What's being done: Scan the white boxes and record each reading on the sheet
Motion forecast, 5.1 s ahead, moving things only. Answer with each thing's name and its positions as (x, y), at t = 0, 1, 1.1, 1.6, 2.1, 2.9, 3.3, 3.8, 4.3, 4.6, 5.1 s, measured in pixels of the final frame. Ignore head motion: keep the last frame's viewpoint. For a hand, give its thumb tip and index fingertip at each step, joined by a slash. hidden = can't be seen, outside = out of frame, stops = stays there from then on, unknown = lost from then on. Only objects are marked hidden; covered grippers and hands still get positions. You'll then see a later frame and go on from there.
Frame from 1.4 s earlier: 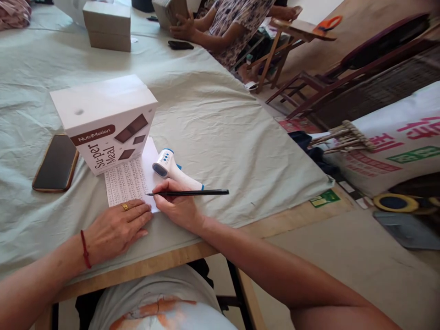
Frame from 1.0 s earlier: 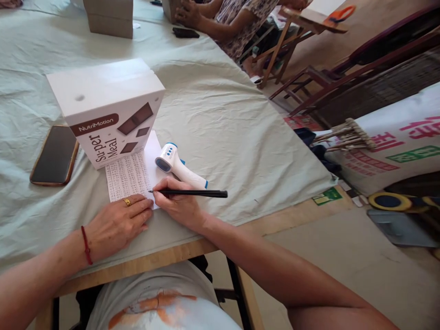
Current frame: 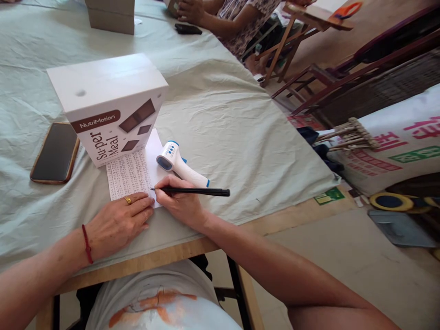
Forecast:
white Super Meal box: (110, 107) (110, 107) (110, 107) (110, 107) (110, 107) (110, 107) (110, 107) (111, 108) (113, 124) stops
white and blue infrared thermometer: (181, 167) (181, 167) (181, 167) (181, 167) (181, 167) (181, 167) (181, 167) (179, 164) (161, 171) (157, 170) (155, 172)
black pen: (190, 191) (190, 191) (190, 192) (191, 191) (191, 192) (198, 199) (170, 204) (179, 226) stops
left hand: (153, 222)/(155, 213) (153, 222)/(155, 212) (154, 222)/(155, 212) (152, 221)/(155, 213) (153, 222)/(155, 212) (152, 221)/(148, 219) (106, 157)/(72, 123) (113, 153)/(81, 123) (107, 151)/(94, 137) (109, 154)/(98, 137) (111, 157)/(97, 137)
right hand: (160, 191)/(157, 194) (160, 191)/(158, 195) (161, 192)/(159, 196) (162, 191)/(160, 195) (161, 191)/(159, 196) (164, 185)/(159, 188) (169, 183)/(153, 181) (178, 173)/(181, 159) (164, 175)/(159, 187) (157, 176)/(157, 186) (155, 178)/(153, 186)

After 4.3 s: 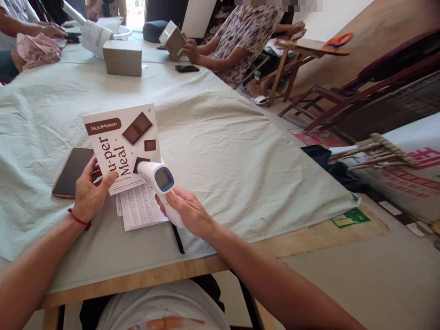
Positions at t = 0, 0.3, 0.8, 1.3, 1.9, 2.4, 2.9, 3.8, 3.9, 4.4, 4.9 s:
white Super Meal box: (124, 149) (125, 149) (125, 151) (123, 149) (106, 140) (114, 140) stops
white and blue infrared thermometer: (162, 188) (158, 188) (157, 189) (163, 192) (192, 183) (183, 181) (187, 185) stops
black pen: (176, 235) (176, 235) (176, 235) (176, 235) (176, 235) (176, 235) (173, 220) (187, 219) (183, 221) (188, 208) (191, 208)
left hand: (119, 171)/(109, 159) (119, 173)/(112, 159) (121, 176)/(111, 159) (124, 178)/(113, 161) (113, 173)/(93, 156) (117, 177)/(96, 160) (109, 178)/(66, 146) (146, 216)/(147, 216) (146, 217)/(147, 217) (144, 216)/(150, 214) (146, 216)/(151, 213)
right hand: (164, 191)/(162, 203) (157, 192)/(160, 202) (157, 194)/(156, 202) (161, 202)/(161, 204) (186, 190)/(182, 192) (178, 189)/(182, 181) (162, 206)/(159, 200) (166, 206)/(156, 200) (164, 216)/(154, 205) (160, 205)/(157, 204) (165, 207)/(166, 212)

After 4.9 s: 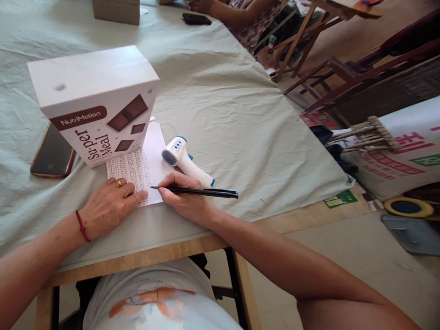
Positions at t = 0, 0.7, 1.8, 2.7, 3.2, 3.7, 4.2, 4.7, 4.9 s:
white and blue infrared thermometer: (186, 164) (186, 164) (186, 164) (186, 164) (186, 164) (186, 164) (186, 164) (179, 160) (179, 157)
black pen: (195, 191) (190, 195) (191, 195) (192, 195) (195, 193) (196, 195) (167, 197) stops
left hand: (140, 198)/(145, 195) (140, 199)/(146, 194) (140, 199)/(144, 195) (140, 199)/(144, 195) (140, 199)/(144, 195) (139, 197)/(139, 197) (99, 154)/(49, 118) (99, 155)/(78, 134) (103, 155)/(73, 125)
right hand: (161, 188)/(162, 193) (159, 191)/(159, 196) (161, 191)/(163, 196) (162, 191)/(164, 195) (164, 189)/(166, 193) (165, 185)/(162, 189) (173, 177)/(155, 174) (177, 167)/(181, 160) (177, 165)/(179, 158)

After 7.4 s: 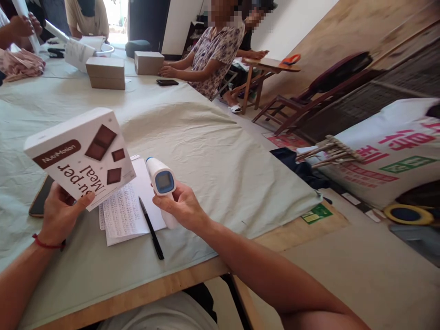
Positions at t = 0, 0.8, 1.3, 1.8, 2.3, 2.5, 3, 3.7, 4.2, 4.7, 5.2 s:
white Super Meal box: (82, 158) (85, 155) (95, 158) stops
white and blue infrared thermometer: (162, 186) (161, 185) (182, 166) (160, 189) stops
black pen: (151, 228) (151, 228) (151, 228) (97, 253) (74, 263) (108, 243) (136, 250) (156, 230) (159, 225) (159, 225) (158, 229)
left hand: (96, 192)/(78, 183) (99, 191)/(79, 180) (123, 225)/(127, 211) (108, 226)/(99, 214) (84, 235)/(92, 226) (110, 229)/(95, 231) (133, 238)/(129, 243) (127, 233)/(132, 230) (129, 230)/(133, 230) (129, 229)/(134, 227) (143, 252)/(146, 232)
right hand: (151, 200)/(157, 195) (155, 203)/(156, 195) (168, 183)/(176, 164) (161, 196)/(159, 184) (143, 223)/(143, 223) (137, 231)/(127, 214) (134, 234)/(125, 228) (141, 241)/(139, 225) (149, 224)/(143, 218) (148, 221)/(142, 218) (139, 228)/(129, 209)

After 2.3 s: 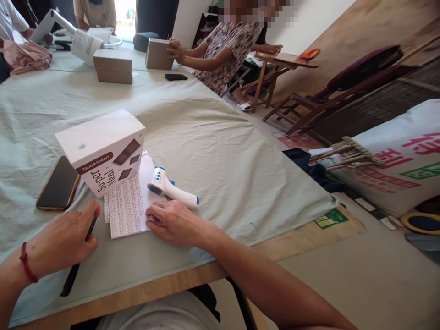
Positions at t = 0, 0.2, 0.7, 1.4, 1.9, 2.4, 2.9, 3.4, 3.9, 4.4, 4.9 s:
black pen: (80, 257) (115, 239) (143, 247) (162, 227) (165, 222) (165, 222) (166, 227) (178, 212) (179, 203) (177, 206) (179, 211)
left hand: (90, 230)/(98, 221) (116, 224)/(102, 226) (139, 235)/(135, 239) (132, 229)/(137, 227) (135, 226)/(138, 227) (134, 225)/(140, 224) (148, 248)/(152, 229) (145, 249)/(150, 229) (145, 248)/(149, 229) stops
right hand: (148, 220)/(148, 220) (143, 228)/(133, 210) (139, 231)/(130, 224) (146, 238)/(144, 222) (154, 221)/(148, 215) (154, 218)/(148, 215) (145, 225)/(136, 205) (152, 208)/(150, 205) (152, 210)/(155, 210) (151, 213)/(153, 211) (153, 213)/(155, 216)

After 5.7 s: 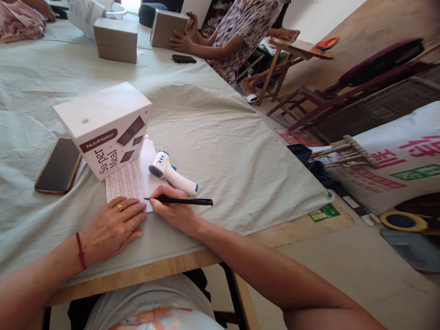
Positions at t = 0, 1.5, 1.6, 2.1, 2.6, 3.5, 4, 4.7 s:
right hand: (152, 200)/(156, 204) (153, 200)/(157, 206) (153, 200)/(158, 206) (152, 201)/(158, 207) (154, 201)/(158, 206) (156, 201)/(159, 205) (157, 199)/(159, 203) (158, 193)/(151, 194)

